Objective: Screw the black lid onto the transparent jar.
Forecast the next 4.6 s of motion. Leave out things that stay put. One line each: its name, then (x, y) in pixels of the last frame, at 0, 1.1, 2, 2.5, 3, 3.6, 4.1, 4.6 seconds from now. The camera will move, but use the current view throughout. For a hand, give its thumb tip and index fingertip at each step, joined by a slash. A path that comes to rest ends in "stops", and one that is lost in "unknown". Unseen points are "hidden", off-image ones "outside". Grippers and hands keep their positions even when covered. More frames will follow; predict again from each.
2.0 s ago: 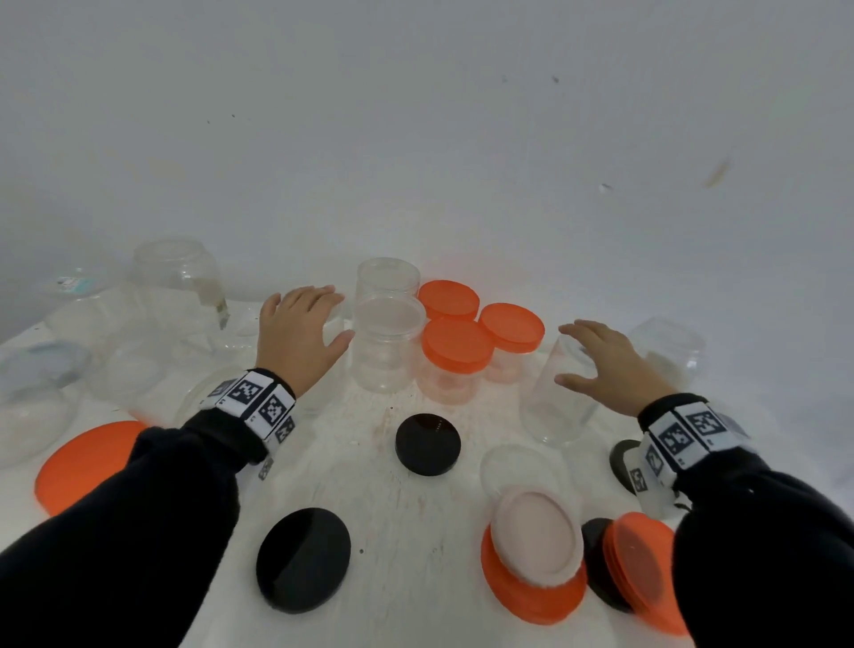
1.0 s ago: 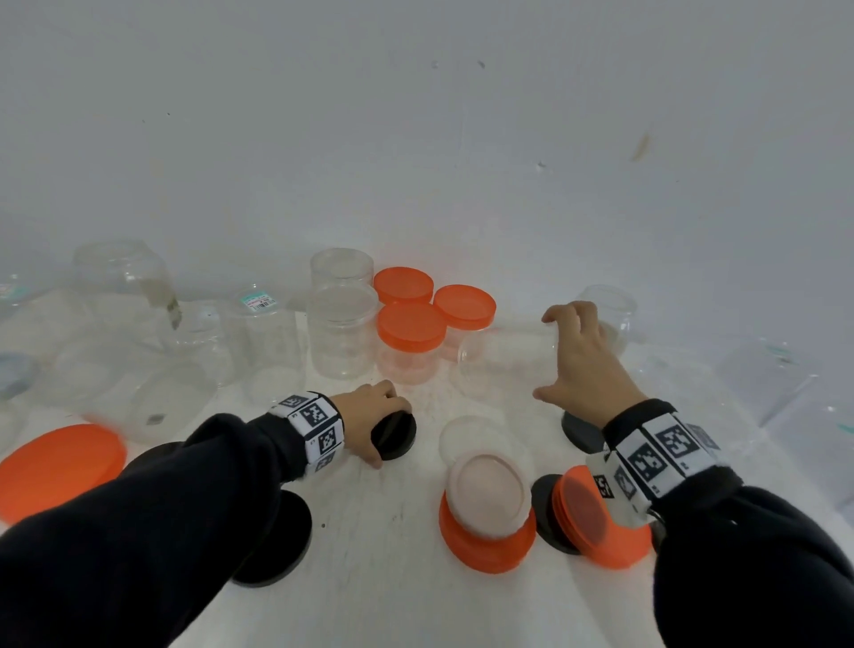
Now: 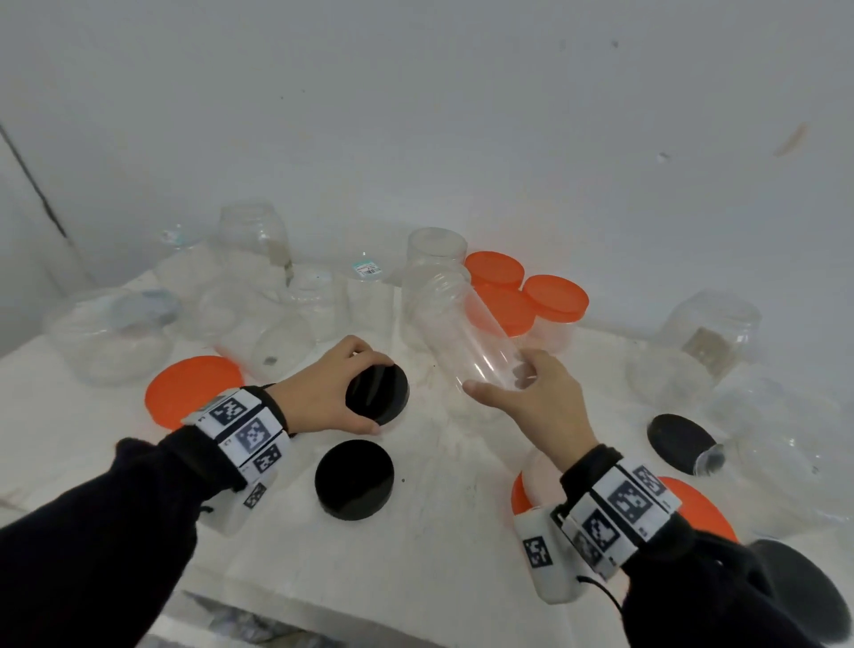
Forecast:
black lid: (378, 393) (345, 392) (444, 335) (454, 354) (452, 351) (440, 353) stops
slim transparent jar: (470, 334) (448, 365) (447, 401) (445, 409) (442, 411) stops
left hand: (384, 430)/(397, 362) (353, 429)/(363, 359) (453, 367)/(454, 306) (468, 386)/(469, 325) (466, 409)/(431, 324) (465, 404)/(438, 334) (461, 405)/(440, 340) (460, 408)/(440, 341)
right hand: (465, 378)/(513, 342) (417, 415)/(458, 367) (426, 412)/(463, 353) (426, 415)/(466, 347) (451, 390)/(451, 297) (454, 387)/(397, 334) (460, 390)/(394, 347) (456, 391)/(397, 343)

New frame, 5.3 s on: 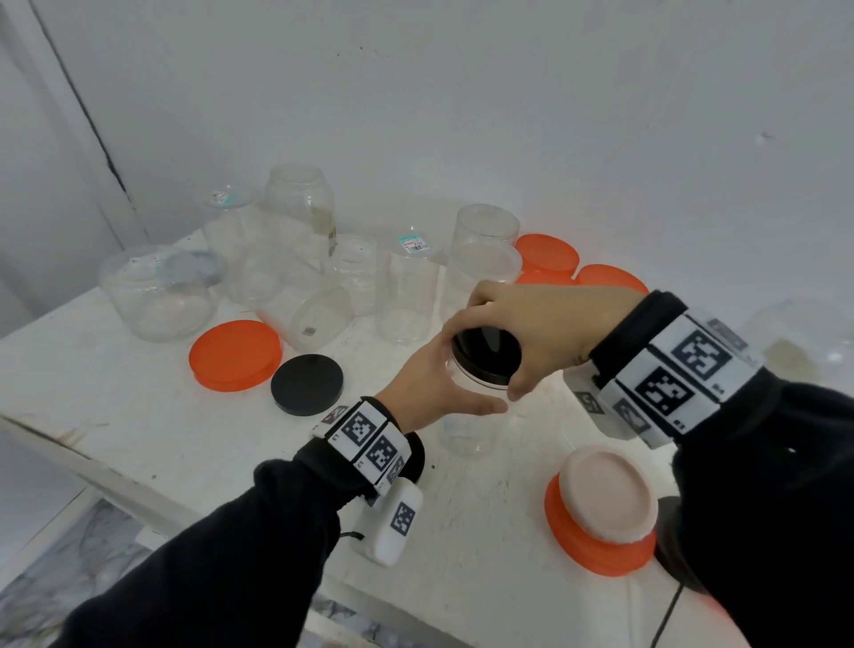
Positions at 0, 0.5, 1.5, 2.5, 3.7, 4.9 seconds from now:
black lid: (487, 351) (486, 346) (488, 348) (487, 355) (485, 370) (488, 370)
slim transparent jar: (475, 409) (474, 408) (474, 409) (472, 419) (473, 433) (478, 438)
left hand: (503, 402)/(488, 332) (504, 402)/(492, 330) (498, 407)/(495, 334) (497, 419)/(496, 346) (500, 431)/(493, 348) (500, 433)/(493, 351)
right hand: (501, 397)/(436, 334) (491, 392)/(442, 331) (493, 393)/(444, 333) (483, 406)/(449, 337) (484, 408)/(441, 342) (455, 398)/(475, 341)

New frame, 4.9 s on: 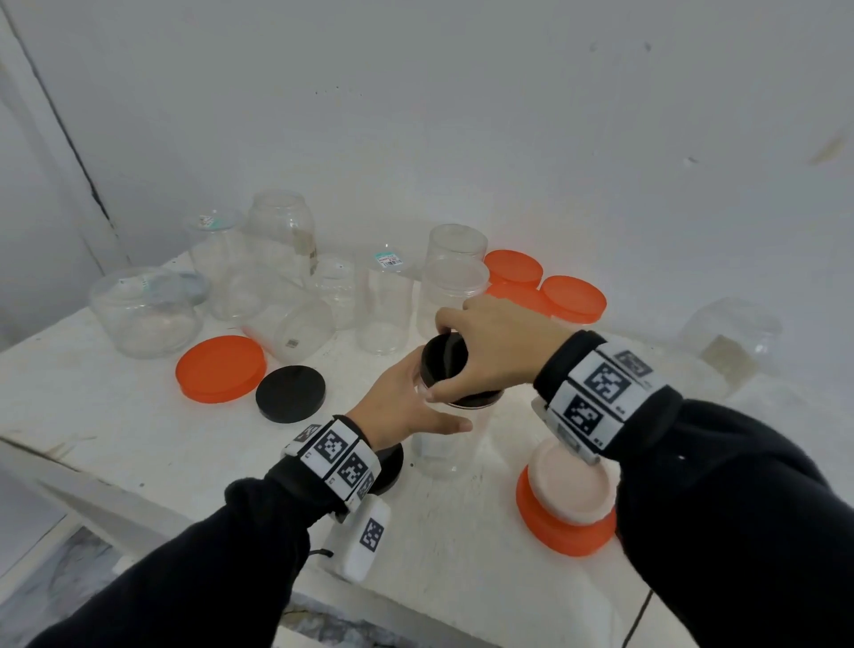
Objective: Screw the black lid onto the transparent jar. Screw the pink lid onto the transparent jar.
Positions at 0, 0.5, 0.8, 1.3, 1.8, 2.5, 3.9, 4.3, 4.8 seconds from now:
black lid: (455, 366) (453, 366) (453, 372) (452, 374) (453, 378) (445, 372) (667, 332) (661, 322) (641, 292)
slim transparent jar: (450, 430) (449, 430) (446, 431) (445, 433) (446, 434) (443, 435) (614, 368) (619, 365) (620, 344)
left hand: (469, 425)/(460, 352) (467, 424)/(460, 353) (465, 424)/(458, 356) (464, 426)/(461, 356) (464, 428)/(461, 357) (470, 430)/(456, 356) (548, 351)/(545, 323) (539, 353)/(537, 320) (537, 334)/(538, 319)
right hand: (425, 392)/(443, 341) (416, 388)/(447, 348) (459, 412)/(411, 348) (458, 414)/(404, 354) (457, 418)/(405, 353) (416, 396)/(431, 343) (635, 358)/(661, 298) (641, 347)/(663, 302) (625, 326)/(648, 280)

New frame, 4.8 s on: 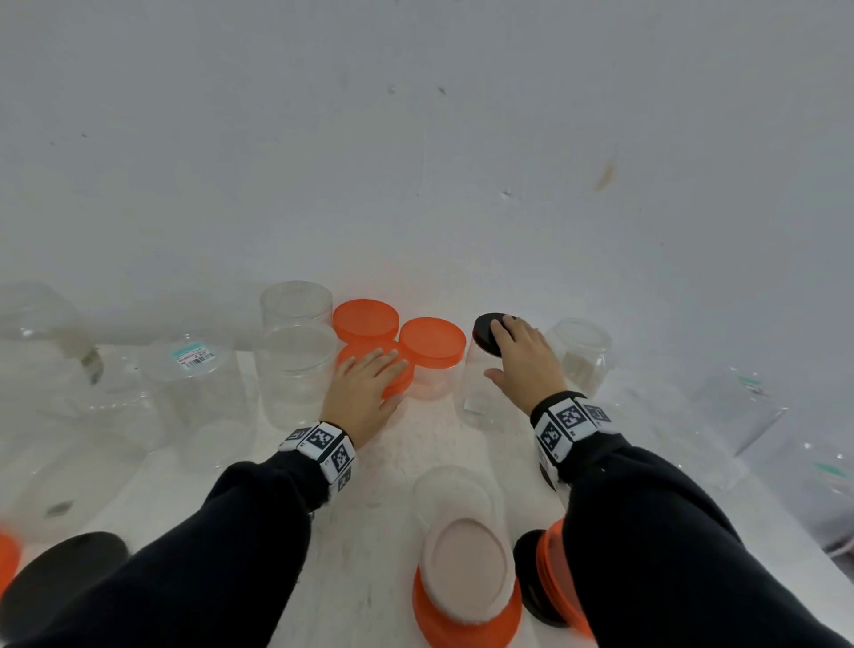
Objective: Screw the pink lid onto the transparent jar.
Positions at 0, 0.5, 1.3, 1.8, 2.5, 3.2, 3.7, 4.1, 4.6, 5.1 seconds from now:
black lid: (491, 333) (491, 315) (501, 317) stops
slim transparent jar: (486, 382) (483, 362) (491, 361) stops
pink lid: (468, 569) (468, 569) (468, 569) (468, 569) (468, 569) (471, 579) (303, 513) (171, 492) (168, 468) (297, 448)
transparent jar with brown label: (578, 353) (578, 353) (578, 353) (550, 382) (558, 390) (565, 417) (425, 450) (293, 493) (270, 538) (266, 580)
left hand: (402, 395)/(402, 374) (397, 397)/(401, 375) (396, 397)/(400, 375) (397, 399)/(399, 380) (425, 411)/(421, 388) (447, 628)/(505, 532) (320, 579)/(324, 456) (203, 551)/(186, 430) (198, 525)/(181, 408) (308, 509)/(304, 384)
right hand: (486, 365)/(496, 314) (484, 346)/(495, 302) (516, 325)/(538, 278) (549, 388)/(547, 326) (581, 411)/(610, 335) (543, 473)/(597, 382) (404, 489)/(446, 421) (303, 539)/(347, 438) (279, 546)/(337, 437) (286, 551)/(335, 439)

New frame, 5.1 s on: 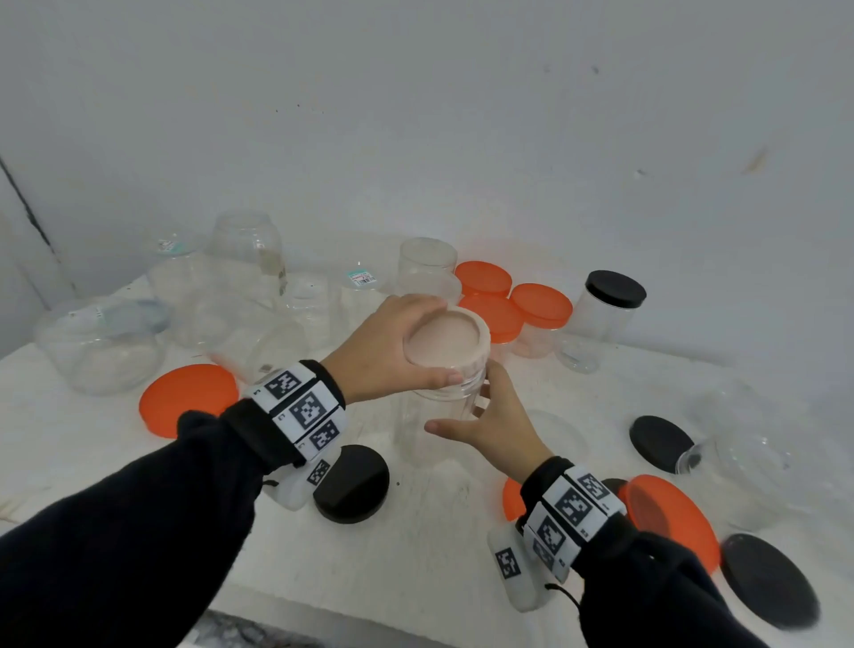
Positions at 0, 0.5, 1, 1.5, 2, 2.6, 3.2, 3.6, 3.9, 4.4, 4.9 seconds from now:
pink lid: (447, 343) (447, 350) (436, 349) (432, 356) (433, 359) (431, 366) (430, 362) (434, 363) (435, 365) (416, 294) (323, 183)
transparent jar with brown label: (438, 405) (436, 412) (432, 413) (430, 415) (431, 418) (431, 421) (432, 419) (436, 421) (441, 427) (378, 360) (288, 223)
left hand: (461, 375)/(454, 301) (456, 397)/(440, 296) (460, 412)/(423, 337) (454, 412)/(428, 343) (448, 415)/(431, 348) (449, 416)/(432, 349) (448, 414)/(434, 346) (452, 417)/(434, 345) (462, 420)/(435, 345) (275, 382)/(273, 358) (107, 321)/(101, 306)
right hand: (423, 421)/(462, 355) (441, 430)/(472, 346) (428, 379)/(409, 307) (448, 384)/(396, 329) (458, 389)/(395, 342) (456, 394)/(392, 350) (423, 392)/(391, 327) (422, 387)/(397, 326) (426, 394)/(398, 331) (394, 325)/(382, 248) (292, 191)/(326, 141)

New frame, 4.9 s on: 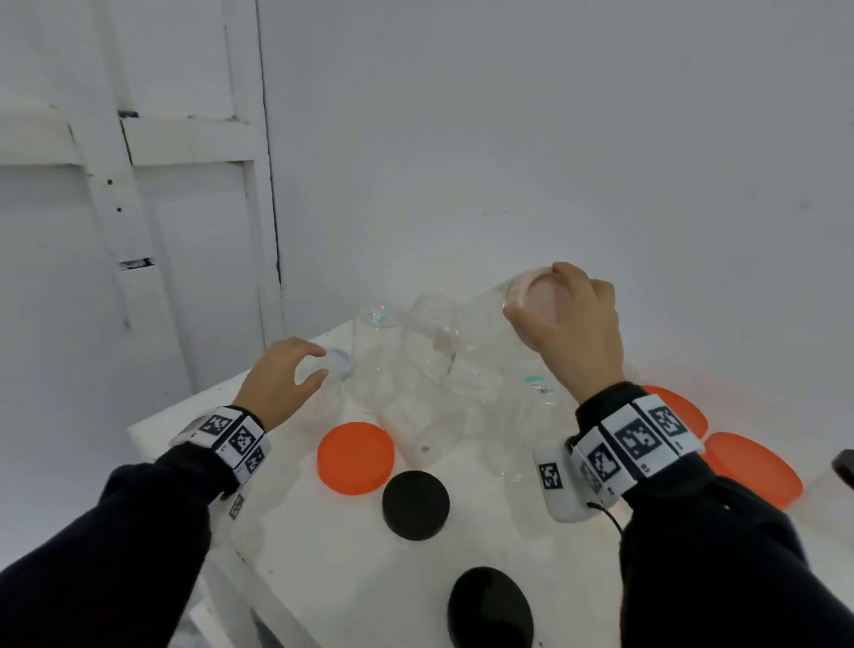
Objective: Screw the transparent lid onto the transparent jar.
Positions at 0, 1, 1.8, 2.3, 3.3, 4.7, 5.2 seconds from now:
pink lid: (538, 298) (490, 303) (487, 301) (484, 294) (489, 299) stops
transparent jar with brown label: (494, 327) (479, 347) (477, 347) (476, 340) stops
wide transparent jar: (424, 422) (424, 422) (424, 422) (424, 422) (418, 413) (569, 522) outside
transparent lid: hidden hidden hidden hidden hidden (719, 629) outside
left hand: (323, 373)/(322, 359) (331, 357)/(335, 348) (331, 355)/(335, 348) (331, 355)/(335, 348) (334, 358)/(332, 347) (467, 451)/(481, 446) outside/(748, 636)
right hand: (511, 304)/(551, 261) (466, 312)/(502, 289) (477, 309)/(482, 310) (479, 315)/(482, 299) (380, 388)/(405, 354) (543, 579)/(601, 474) outside

